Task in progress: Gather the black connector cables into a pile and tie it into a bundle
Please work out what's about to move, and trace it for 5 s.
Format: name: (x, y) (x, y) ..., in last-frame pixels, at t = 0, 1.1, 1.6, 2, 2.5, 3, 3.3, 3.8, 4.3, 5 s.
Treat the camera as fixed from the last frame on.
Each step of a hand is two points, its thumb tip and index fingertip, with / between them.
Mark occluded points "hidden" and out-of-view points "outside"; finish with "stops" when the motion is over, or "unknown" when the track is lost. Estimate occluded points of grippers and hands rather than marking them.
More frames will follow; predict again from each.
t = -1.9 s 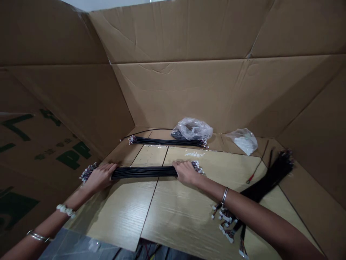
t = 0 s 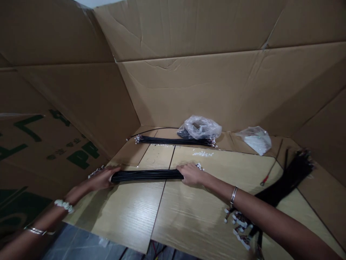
thin pale rubber band: hidden hidden hidden (156, 141) (192, 146) (221, 149) (215, 168) (190, 178) (185, 176) (186, 177)
right hand: (183, 178)/(178, 172) (182, 182)/(177, 173) (154, 162)/(153, 163) (156, 143)/(156, 145) (195, 146)/(192, 148) (226, 158)/(212, 151) (216, 170)/(207, 171) (192, 191)/(184, 163) (186, 181)/(183, 172) (189, 177)/(185, 173)

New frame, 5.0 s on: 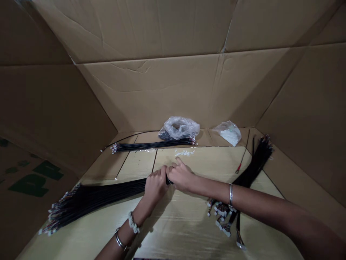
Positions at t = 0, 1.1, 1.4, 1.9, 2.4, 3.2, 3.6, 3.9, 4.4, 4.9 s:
thin pale rubber band: (169, 181) hidden hidden hidden (186, 165) (199, 157) (190, 179) (183, 178) (191, 177) (183, 179)
left hand: (165, 180)/(166, 174) (165, 178)/(166, 172) (169, 174)/(169, 171) (171, 175)/(171, 169) (178, 176)/(173, 163) (173, 175)/(172, 166) (175, 175)/(172, 166) (175, 176)/(172, 167) (170, 176)/(170, 168) (169, 181)/(170, 174)
right hand: (171, 180)/(168, 176) (172, 173)/(169, 172) (175, 173)/(169, 170) (174, 174)/(166, 167) (178, 181)/(171, 159) (189, 160)/(186, 153) (184, 179)/(183, 169) (177, 181)/(177, 168) (180, 180)/(184, 156) (173, 168)/(168, 159)

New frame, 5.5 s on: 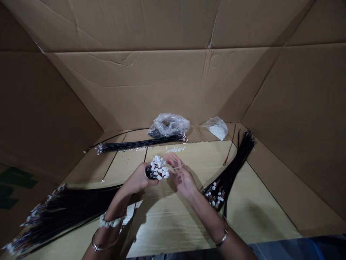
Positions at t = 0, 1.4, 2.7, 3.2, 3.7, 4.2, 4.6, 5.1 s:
thick bundle of black cables with white connectors: (99, 199) (107, 198) (102, 197) (102, 196) (104, 194) (107, 194) (108, 193) (111, 192)
thin pale rubber band: (179, 169) (181, 173) (163, 177) (163, 175) (166, 169) (160, 173) stops
left hand: (158, 181)/(157, 177) (164, 184)/(165, 177) (166, 180)/(164, 175) (164, 178)/(163, 168) (156, 179)/(155, 164) (156, 178)/(156, 168) (157, 177)/(156, 165) (166, 185)/(166, 178)
right hand: (177, 160)/(172, 155) (172, 174)/(181, 156) (165, 185)/(159, 173) (166, 176)/(160, 167) (167, 175)/(166, 167) (163, 185)/(160, 168) (164, 176)/(158, 168) (165, 177)/(166, 171)

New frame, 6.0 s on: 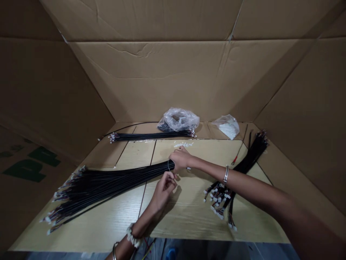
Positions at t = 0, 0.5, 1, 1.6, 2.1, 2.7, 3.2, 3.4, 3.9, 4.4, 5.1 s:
thick bundle of black cables with white connectors: (126, 180) (128, 178) (126, 177) (127, 177) (130, 178) (132, 180) (133, 178) (135, 178) stops
thin pale rubber band: (169, 167) (164, 168) (141, 170) (142, 173) (119, 181) (137, 179) stops
left hand: (176, 184)/(174, 182) (159, 177)/(160, 183) (142, 164)/(141, 170) (137, 163)/(138, 166) (118, 174)/(117, 182) (117, 174)/(116, 174) (140, 183)/(138, 174) (146, 183)/(144, 173) (107, 194)/(111, 176) (91, 199)/(101, 185) (97, 204)/(104, 182)
right hand: (175, 174)/(175, 166) (177, 169)/(175, 166) (175, 166)/(172, 164) (174, 163)/(171, 163) (177, 165)/(174, 164) (179, 171)/(176, 167) (179, 174)/(174, 166) (179, 175)/(175, 167) (187, 177)/(182, 167) (186, 177)/(183, 169) (227, 158)/(220, 159)

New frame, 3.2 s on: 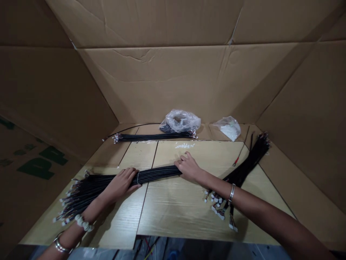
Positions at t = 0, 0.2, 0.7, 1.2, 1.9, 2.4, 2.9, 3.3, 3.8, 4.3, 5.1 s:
left hand: (143, 183)/(140, 174) (148, 182)/(146, 172) (110, 193)/(114, 176) (95, 197)/(105, 183) (101, 202)/(107, 181) (93, 186)/(94, 172) (47, 188)/(68, 180) (54, 182)/(71, 176) (55, 181)/(73, 180) (47, 186)/(75, 179) (60, 184)/(73, 183)
right hand: (180, 175)/(176, 166) (181, 175)/(176, 167) (188, 178)/(183, 168) (187, 177)/(184, 169) (227, 159)/(221, 160) (199, 158)/(195, 158) (188, 157)/(183, 158) (187, 159)/(185, 163) stops

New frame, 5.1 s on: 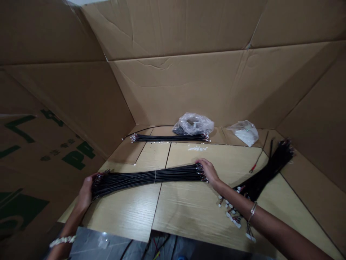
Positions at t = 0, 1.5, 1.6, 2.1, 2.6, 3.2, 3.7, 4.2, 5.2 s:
thick bundle of black cables with white connectors: (152, 176) (152, 175) (153, 176) (154, 174) (153, 174) (151, 174) (152, 169) (150, 175) (130, 166)
thin pale rubber band: (155, 176) hidden hidden hidden hidden (149, 174) (152, 169) (151, 175) (131, 166)
left hand: (90, 175)/(97, 176) (157, 181)/(159, 171) (157, 181)/(159, 172) (155, 181)/(160, 172) (155, 180)/(160, 173) (145, 181)/(147, 174) (116, 173)/(122, 168) (115, 182)/(120, 179) unknown
right hand: (199, 160)/(196, 164) (171, 179)/(168, 173) (173, 179)/(170, 174) (174, 181)/(169, 174) (172, 180)/(169, 173) (172, 175)/(168, 168) (177, 172)/(171, 162) (175, 180)/(170, 174) (152, 158)/(148, 156)

